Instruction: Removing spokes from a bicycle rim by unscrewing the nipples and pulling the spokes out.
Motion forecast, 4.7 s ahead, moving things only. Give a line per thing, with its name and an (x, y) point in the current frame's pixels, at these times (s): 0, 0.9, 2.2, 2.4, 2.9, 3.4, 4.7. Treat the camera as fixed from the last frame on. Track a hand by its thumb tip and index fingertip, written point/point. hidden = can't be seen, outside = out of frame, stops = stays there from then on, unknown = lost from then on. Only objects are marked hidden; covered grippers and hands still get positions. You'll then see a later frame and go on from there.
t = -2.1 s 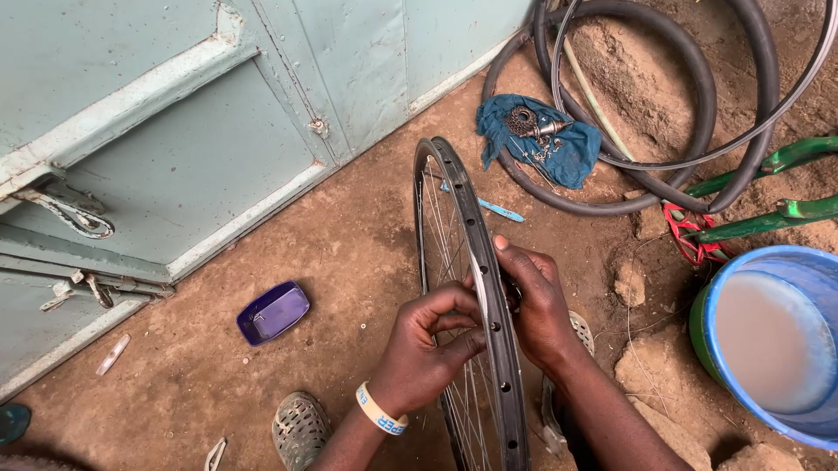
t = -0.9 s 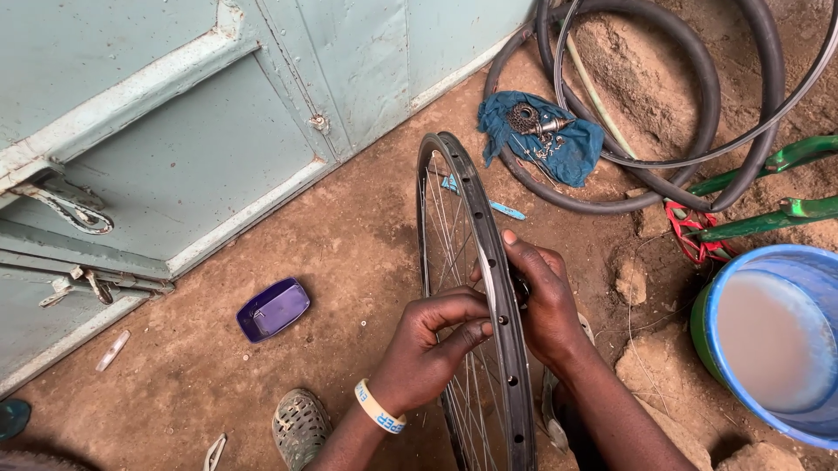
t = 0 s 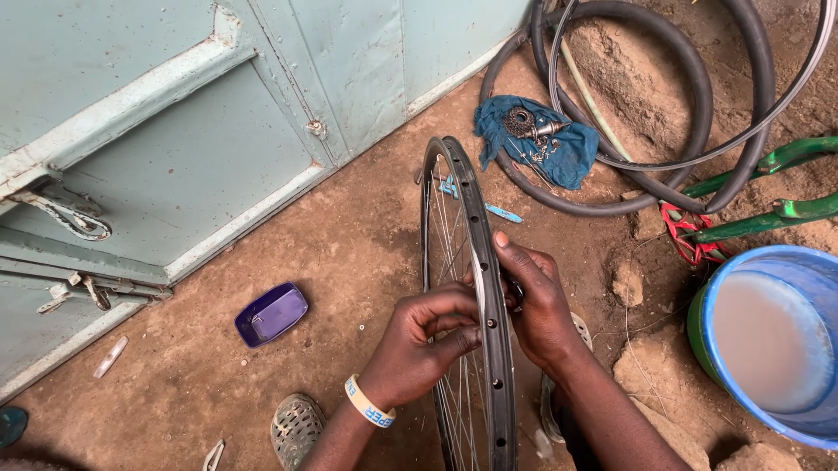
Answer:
black spoked bicycle wheel: (469, 314) (471, 315) (453, 285) (457, 284) (457, 294) stops
left hand: (481, 342)/(486, 329) (482, 340)/(490, 344) (468, 339)/(477, 330) (470, 336)/(484, 329) (476, 345)/(472, 330) (469, 346)/(465, 338) (472, 346)/(481, 334)
right hand: (504, 242)/(474, 278) (505, 245)/(477, 285) (478, 277)/(463, 286) (487, 264)/(470, 283) (480, 274)/(466, 288) (478, 280)/(464, 291) (484, 276)/(471, 288)

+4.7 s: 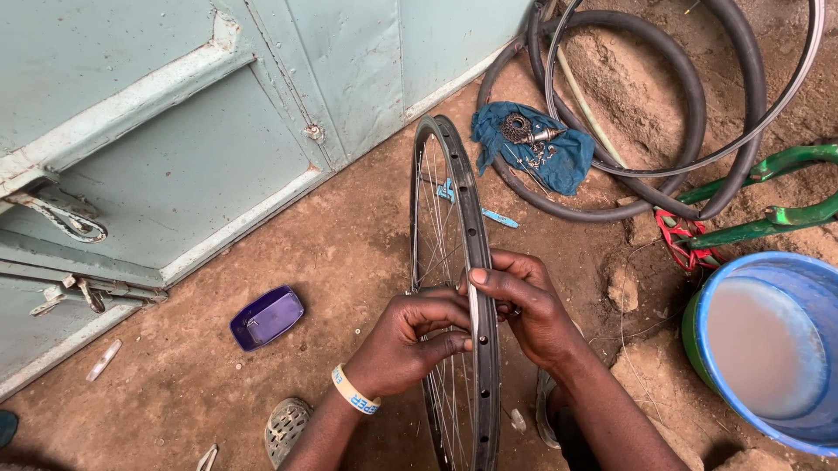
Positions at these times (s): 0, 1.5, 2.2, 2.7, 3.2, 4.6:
left hand: (468, 349)/(477, 337) (467, 342)/(470, 335) (484, 346)/(477, 322) (470, 333)/(475, 329) (464, 341)/(464, 323) (478, 336)/(484, 330)
right hand: (480, 280)/(467, 291) (482, 277)/(467, 287) (470, 279)/(461, 287) (491, 266)/(477, 284) (484, 269)/(474, 284) (479, 272)/(462, 295)

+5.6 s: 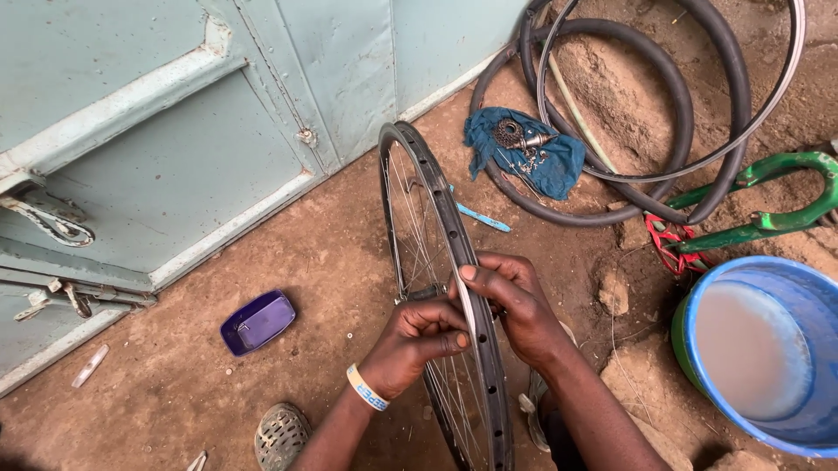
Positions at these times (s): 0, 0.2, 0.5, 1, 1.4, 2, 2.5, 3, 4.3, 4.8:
black spoked bicycle wheel: (448, 301) (447, 298) (445, 298) (436, 298) (443, 298) (440, 300) (441, 297) (439, 294) (434, 296) (423, 296)
left hand: (468, 343)/(466, 336) (464, 342)/(463, 341) (461, 341)/(459, 340) (446, 358)/(448, 340) (455, 349)/(455, 345) (451, 344)/(451, 354) (458, 377)/(474, 338) (456, 341)/(456, 337) (447, 338)/(445, 335) (429, 300)/(435, 275)
right hand: (469, 278)/(454, 298) (469, 278)/(452, 298) (469, 277)/(454, 297) (460, 287)/(450, 300) (471, 279)/(463, 305) (463, 290)/(459, 313) (463, 286)/(461, 311) (466, 274)/(458, 302) (455, 271)/(429, 277) (442, 278)/(437, 269)

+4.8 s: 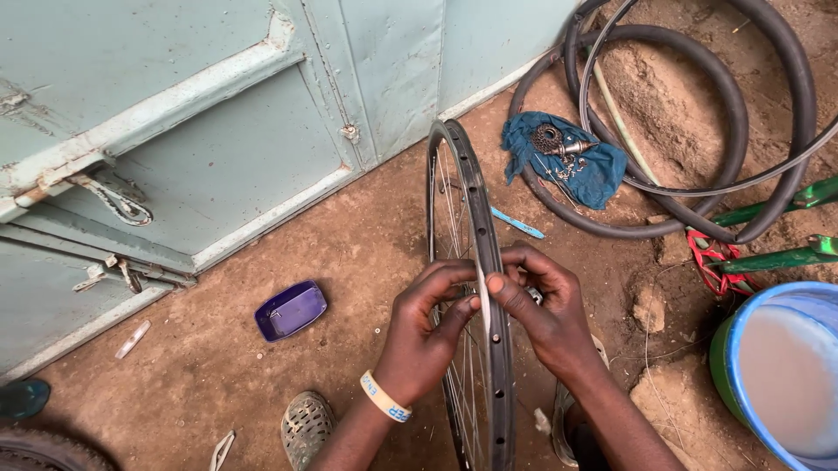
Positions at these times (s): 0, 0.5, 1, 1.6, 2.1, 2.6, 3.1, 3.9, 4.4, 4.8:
black spoked bicycle wheel: (471, 301) (470, 305) (477, 304) (485, 307) (492, 310) (484, 312) (487, 312) (496, 312) stops
small round metal spoke wrench: (533, 297) (526, 303) (537, 303) hidden hidden hidden hidden (545, 316) stops
left hand: (477, 305)/(486, 281) (478, 315)/(477, 313) (486, 313)/(489, 310) (496, 334)/(505, 327) (504, 359)/(514, 351) (494, 359)/(494, 349) (496, 361)/(490, 356) (511, 358)/(511, 356) (508, 353)/(520, 347) (514, 358)/(524, 343)
right hand: (493, 285)/(486, 275) (486, 304)/(490, 273) (500, 300)/(501, 270) (513, 281)/(495, 279) (516, 279)/(513, 309) (518, 276)/(485, 295) (518, 282)/(499, 310) (530, 272)/(510, 298) (536, 267)/(512, 292) (530, 271)/(512, 296)

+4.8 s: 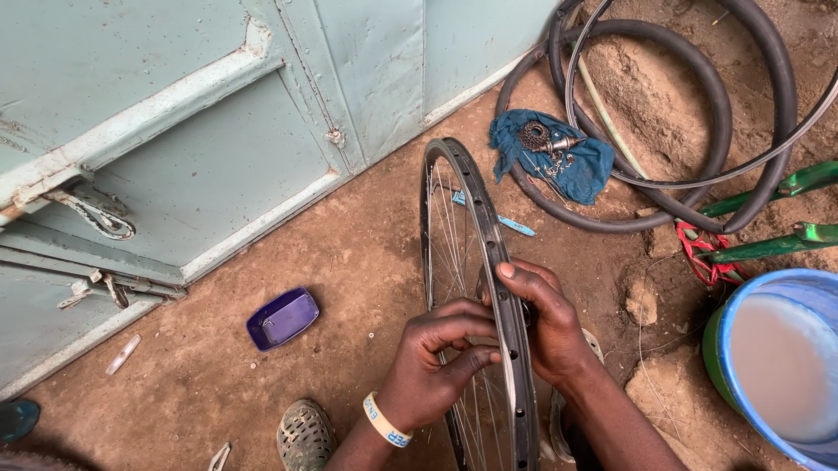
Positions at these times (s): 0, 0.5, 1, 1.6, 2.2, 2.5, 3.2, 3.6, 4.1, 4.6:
left hand: (497, 360)/(505, 345) (490, 361)/(490, 345) (486, 354)/(481, 351) (492, 351)/(477, 348) (488, 348)/(476, 345) (488, 355)/(491, 349) (494, 357)/(498, 344) (490, 340)/(488, 334) (492, 351)/(504, 340) (492, 348)/(487, 342)
right hand: (508, 272)/(493, 297) (497, 274)/(479, 301) (505, 271)/(493, 297) (508, 264)/(493, 296) (508, 263)/(498, 295) (514, 265)/(495, 291) (499, 265)/(494, 299) (500, 257)/(493, 279) stops

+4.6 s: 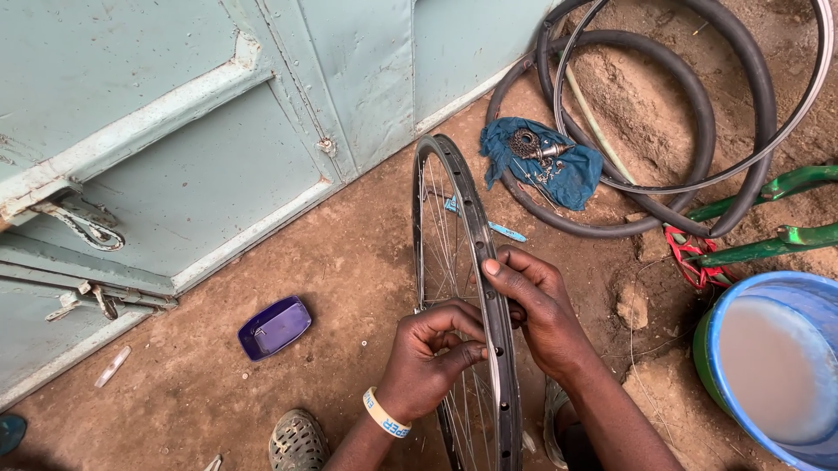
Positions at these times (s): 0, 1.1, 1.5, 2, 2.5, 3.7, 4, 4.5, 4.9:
black spoked bicycle wheel: (467, 311) (468, 310) (450, 301) (432, 307) (422, 310) stops
left hand: (485, 355)/(480, 349) (484, 344)/(478, 333) (445, 291)/(448, 295) (423, 271)/(420, 242) (415, 283)/(414, 248) (415, 299)/(415, 257) stops
right hand: (494, 269)/(488, 287) (500, 259)/(477, 277) (476, 286)/(467, 279) (441, 329)/(424, 308) (434, 341)/(417, 328) (429, 345)/(414, 340) (430, 350)/(409, 327) (427, 358)/(410, 331) (427, 343)/(410, 338)

